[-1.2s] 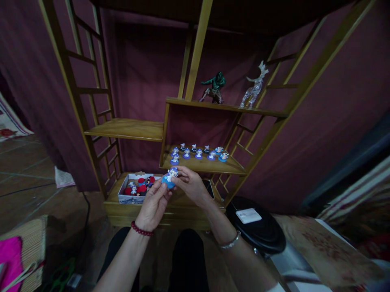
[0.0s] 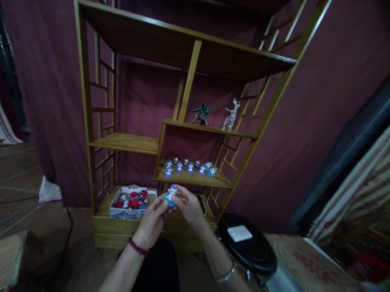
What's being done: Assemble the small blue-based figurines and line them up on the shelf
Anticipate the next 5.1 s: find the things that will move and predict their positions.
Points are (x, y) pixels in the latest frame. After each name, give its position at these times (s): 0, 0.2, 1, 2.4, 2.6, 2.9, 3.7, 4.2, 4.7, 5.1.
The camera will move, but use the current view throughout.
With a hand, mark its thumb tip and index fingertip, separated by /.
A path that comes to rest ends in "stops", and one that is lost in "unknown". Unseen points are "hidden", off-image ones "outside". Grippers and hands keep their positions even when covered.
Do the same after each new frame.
small white and purple figurine with blue base: (171, 195) (172, 198) (175, 196) (178, 189) (178, 187) (177, 185) (172, 188) (169, 190) stops
right hand: (172, 197)/(171, 187) (172, 199)/(172, 189) (176, 199)/(175, 190) (179, 190)/(178, 184) (179, 188)/(178, 183) (178, 186)/(178, 180) (174, 189)/(172, 177) (170, 192)/(167, 181) (168, 192)/(166, 184) (168, 193)/(165, 186)

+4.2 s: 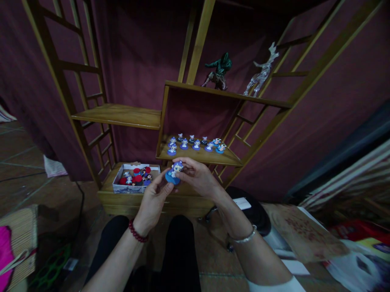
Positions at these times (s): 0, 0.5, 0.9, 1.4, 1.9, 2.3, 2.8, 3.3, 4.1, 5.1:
small white and purple figurine with blue base: (175, 172) (172, 174) (173, 175) (172, 175) (171, 179) (172, 179) (173, 175) (176, 177) (180, 175) (193, 169)
left hand: (173, 183)/(172, 169) (171, 183)/(171, 170) (171, 182)/(174, 174) (169, 183)/(171, 175) (170, 185)/(171, 175) (171, 186)/(170, 173) (171, 183)/(172, 173) (174, 183)/(174, 173) (180, 182)/(178, 171) (195, 176)/(192, 167)
right hand: (176, 175)/(172, 162) (173, 175)/(170, 165) (174, 176)/(170, 167) (173, 177)/(167, 169) (174, 178)/(166, 170) (174, 180)/(168, 170) (178, 177)/(169, 161) (179, 176)/(172, 167) (184, 177)/(179, 162) (195, 172)/(191, 161)

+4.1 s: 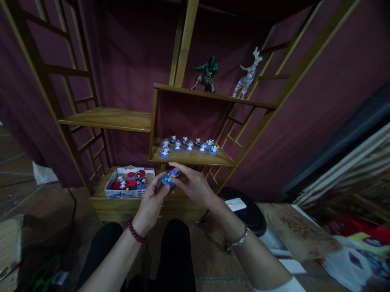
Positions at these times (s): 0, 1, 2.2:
small white and purple figurine with blue base: (170, 178) (183, 171) (177, 181)
left hand: (170, 184)/(168, 173) (185, 178)/(183, 169) (179, 189)/(176, 177)
right hand: (174, 179)/(169, 164) (186, 173)/(182, 162) (179, 181)/(175, 169)

